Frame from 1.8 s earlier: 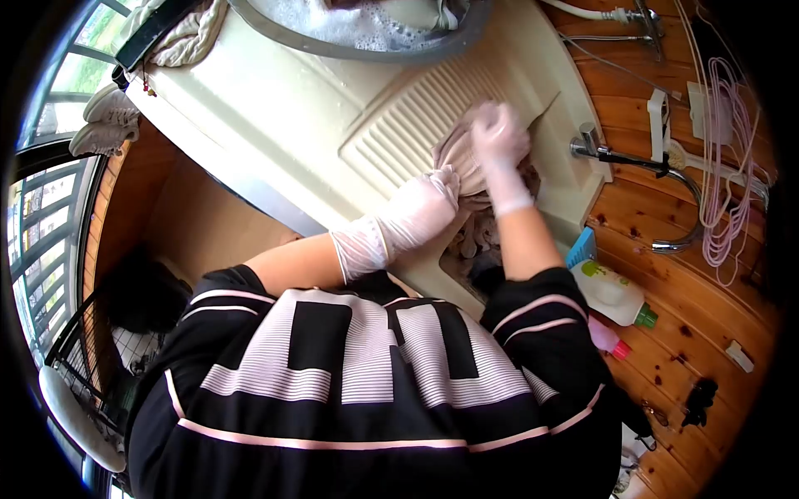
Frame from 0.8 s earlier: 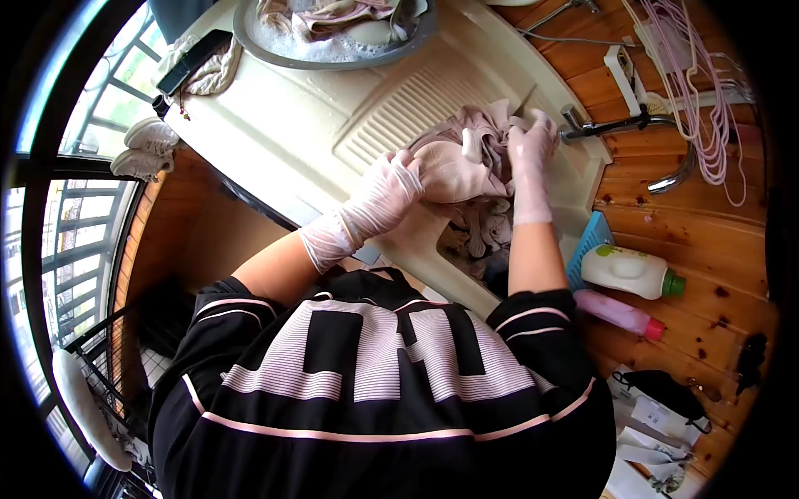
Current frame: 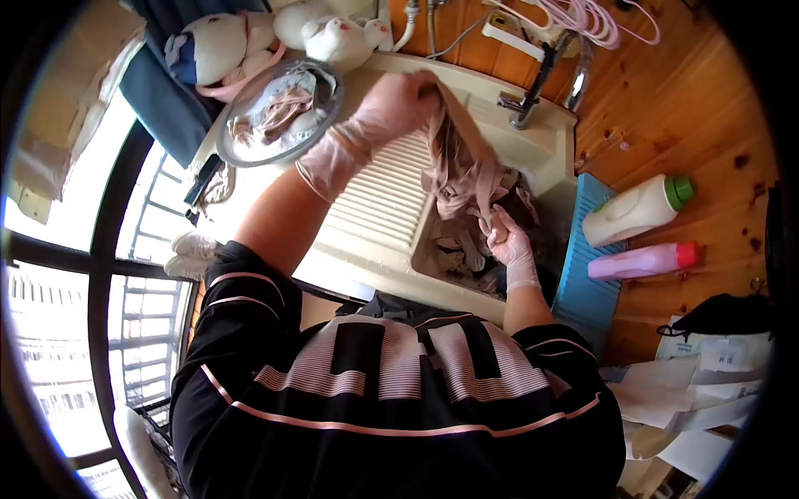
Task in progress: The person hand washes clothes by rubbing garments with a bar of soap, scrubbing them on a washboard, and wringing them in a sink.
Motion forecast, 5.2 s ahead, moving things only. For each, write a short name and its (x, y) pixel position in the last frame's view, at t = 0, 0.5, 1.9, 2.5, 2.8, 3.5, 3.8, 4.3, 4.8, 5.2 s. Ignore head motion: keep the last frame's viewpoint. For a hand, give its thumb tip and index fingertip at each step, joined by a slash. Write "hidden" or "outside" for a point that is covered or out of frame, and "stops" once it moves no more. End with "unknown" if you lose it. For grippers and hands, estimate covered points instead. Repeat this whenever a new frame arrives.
beige-pink bra: (459, 156) (427, 135) (382, 162) (398, 165) (379, 190) (377, 188) (373, 177) (373, 180) (390, 189) (344, 177)
white bar of soap: (491, 232) (500, 220) (438, 172) hidden hidden hidden hidden (361, 200) stops
left hand: (434, 100)/(435, 89) (381, 143)/(391, 131) (371, 201)/(368, 175) (368, 239)/(367, 225) (365, 237)/(367, 219) (369, 233)/(371, 220) (370, 230)/(373, 220) (356, 239)/(352, 233) (364, 243)/(362, 235) (372, 233)/(374, 221)
right hand: (503, 211)/(496, 204) (510, 206)/(504, 201) (438, 146)/(430, 155) (355, 195)/(347, 183) (372, 146)/(370, 130) (376, 153)/(377, 153) (380, 175)/(376, 162) (454, 173)/(445, 179) (439, 133)/(448, 128) (354, 176)/(361, 165)

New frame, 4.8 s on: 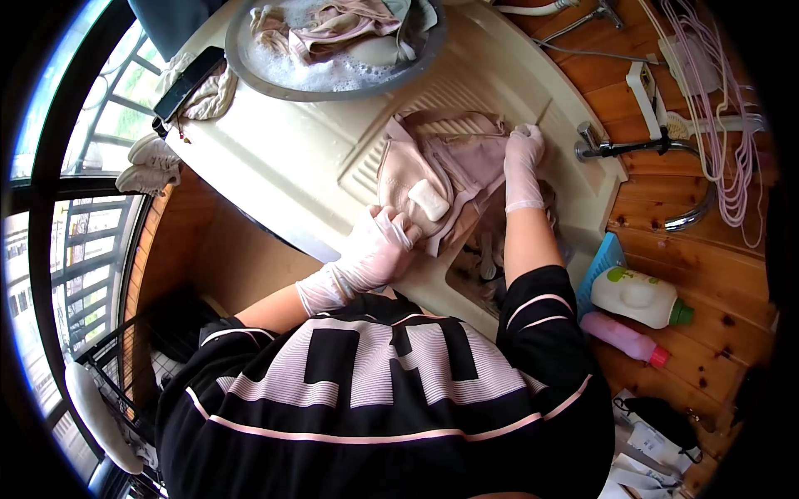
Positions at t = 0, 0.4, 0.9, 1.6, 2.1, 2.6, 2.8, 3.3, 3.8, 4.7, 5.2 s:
beige-pink bra: (443, 175) (406, 151) (403, 154) (431, 165) (429, 164) (418, 198) (422, 201) (437, 199) (434, 202) (430, 190) (464, 175)
white bar of soap: (428, 200) (421, 186) (416, 181) (424, 176) (424, 176) (424, 176) (424, 176) (424, 176) (424, 176) (424, 176) (424, 192)
left hand: (411, 248)/(411, 237) (420, 235)/(425, 220) (420, 231)/(420, 222) (421, 228)/(419, 224) (418, 231)/(420, 224) (391, 246)/(399, 237) (397, 241)/(399, 230) (405, 237)/(403, 231) (404, 241)/(402, 232) (405, 237)/(401, 226) (413, 248)/(418, 228)
right hand: (507, 124)/(516, 123) (427, 160)/(436, 145) (416, 158)/(429, 157) (453, 95)/(459, 103) (461, 112)/(465, 120) (407, 117)/(424, 106) (413, 123)/(417, 114) (441, 117)/(445, 125) (437, 121)/(450, 124) (437, 110)/(450, 109) (420, 203)/(424, 181)

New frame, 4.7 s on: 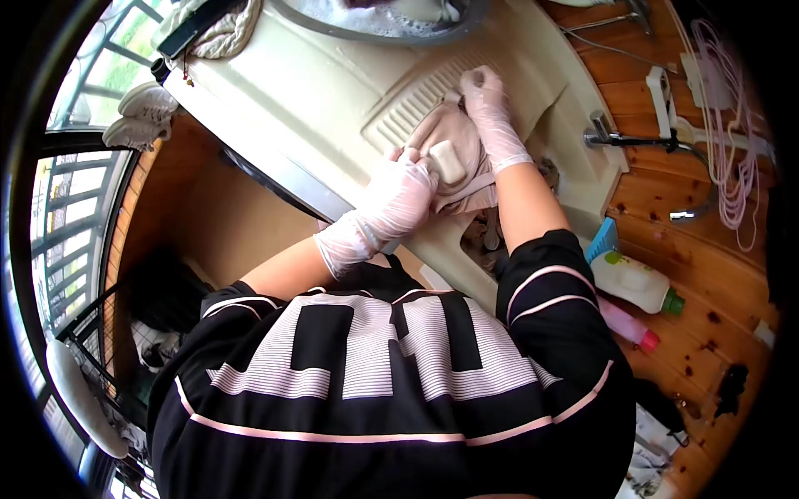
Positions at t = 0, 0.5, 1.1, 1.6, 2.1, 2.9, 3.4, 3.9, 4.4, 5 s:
beige-pink bra: (454, 152) (494, 140) (561, 174) (472, 152) (448, 152) (464, 130) (476, 115) (513, 117) (466, 151) (484, 90)
white bar of soap: (447, 162) (458, 158) hidden hidden (526, 205) stops
left hand: (429, 196)/(426, 185) (436, 208)/(443, 188) (556, 143)/(565, 127) (432, 109)/(448, 85) (430, 197)/(458, 153) (452, 167)/(486, 130) (465, 152)/(493, 121) (496, 113)/(508, 97) (449, 178)/(484, 138) (485, 116)/(488, 85)
right hand: (466, 76)/(477, 76) (447, 163)/(453, 142) (547, 225)/(571, 204) (537, 187)/(529, 169) (433, 207)/(446, 175) (489, 137)/(493, 115) (491, 134)/(494, 121) (540, 125)/(533, 114) (468, 161)/(486, 131) (472, 114)/(491, 71)

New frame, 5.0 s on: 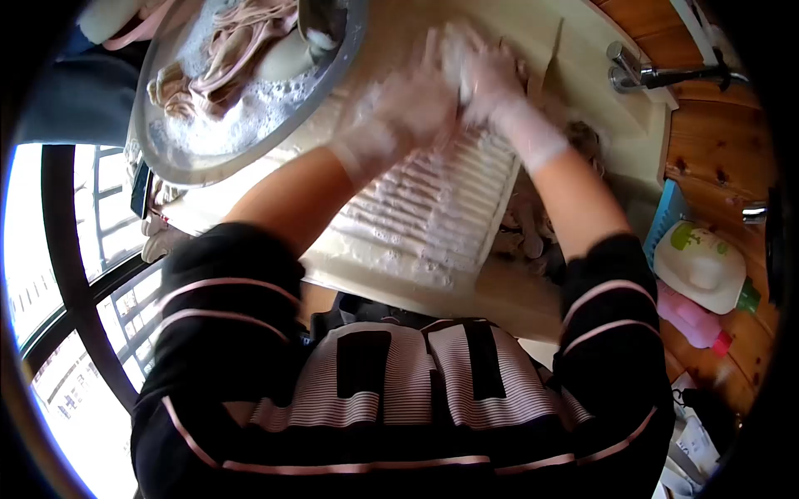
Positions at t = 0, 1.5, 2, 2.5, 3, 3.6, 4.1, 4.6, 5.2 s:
beige-pink bra: (447, 87) (449, 221) (449, 163) (452, 112) (446, 117) (436, 247) (427, 243) (450, 157) (544, 119)
left hand: (458, 125)/(447, 80) (443, 217)/(464, 155) (464, 180)/(469, 103) (481, 150)/(473, 65) (479, 94)/(460, 50) (428, 269)/(446, 219) (435, 200)/(446, 158) (448, 155)/(445, 118) (574, 123)/(575, 85)
right hand: (449, 122)/(446, 56) (463, 186)/(465, 153) (463, 132)/(459, 102) (454, 112)/(464, 99) (477, 65)/(474, 54) (452, 252)/(456, 225) (463, 196)/(465, 183) (473, 149)/(475, 128) (550, 120)/(559, 107)

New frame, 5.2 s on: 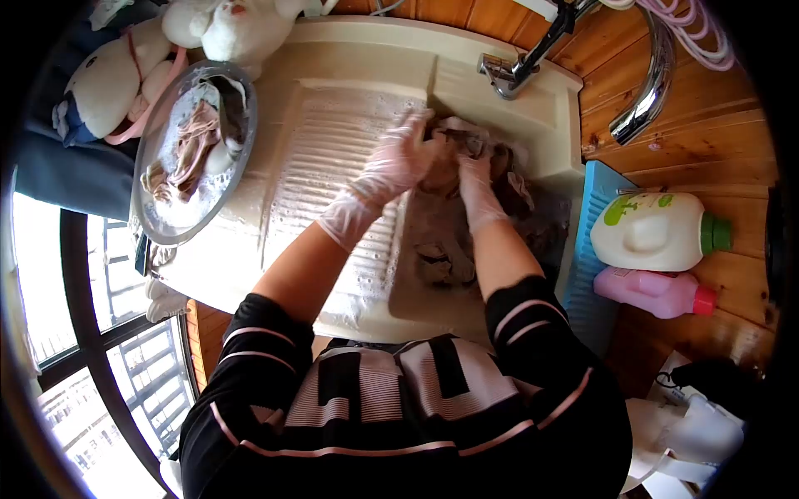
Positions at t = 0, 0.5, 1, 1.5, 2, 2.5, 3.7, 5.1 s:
beige-pink bra: (447, 152) (456, 176) (453, 167) (500, 124) (466, 148) (465, 162) (464, 138) (457, 172)
left hand: (435, 146)/(431, 113) (402, 156)/(391, 124) (424, 128)/(425, 118) (490, 90)/(535, 104) (457, 152)/(455, 145) (393, 153)/(382, 119) (386, 77)/(459, 76) (401, 158)/(388, 120)
right hand: (451, 151)/(461, 136) (445, 181)/(456, 170) (468, 147)/(477, 127) (453, 147)/(543, 102) (477, 119)/(489, 121) (445, 178)/(456, 170) (461, 127)/(486, 84) (444, 169)/(450, 165)

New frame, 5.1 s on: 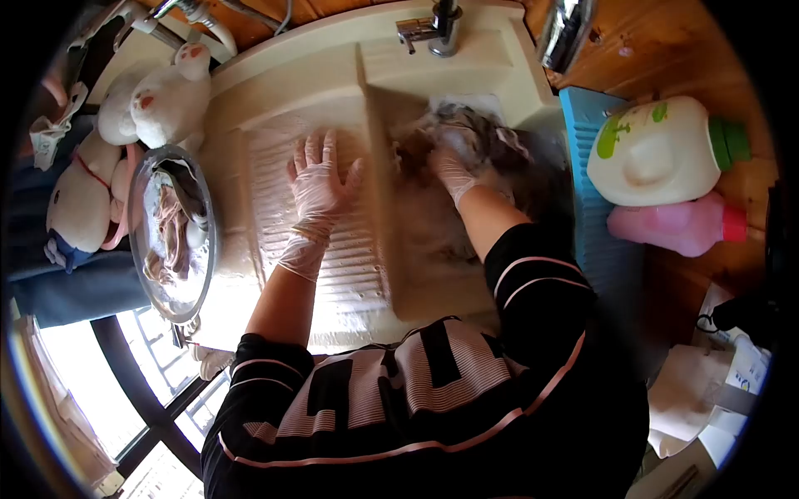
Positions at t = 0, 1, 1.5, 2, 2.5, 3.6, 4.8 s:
beige-pink bra: (431, 147) (321, 147) (283, 195) (294, 189) (359, 161) (379, 176) (169, 239)
light pink garment: hidden hidden hidden (488, 150) hidden (409, 264) (409, 264)
left hand: (357, 164)/(328, 131) (231, 164)/(337, 101) (250, 166)/(255, 163) (257, 175)/(274, 151) (340, 143)/(338, 118) (418, 207)/(407, 171) (139, 250)/(150, 233)
right hand: (417, 149)/(422, 143) (314, 155)/(343, 86) (409, 177)/(420, 149) (563, 110)/(553, 100) (402, 154)/(412, 128) (373, 197)/(369, 165) (482, 162)/(487, 148)

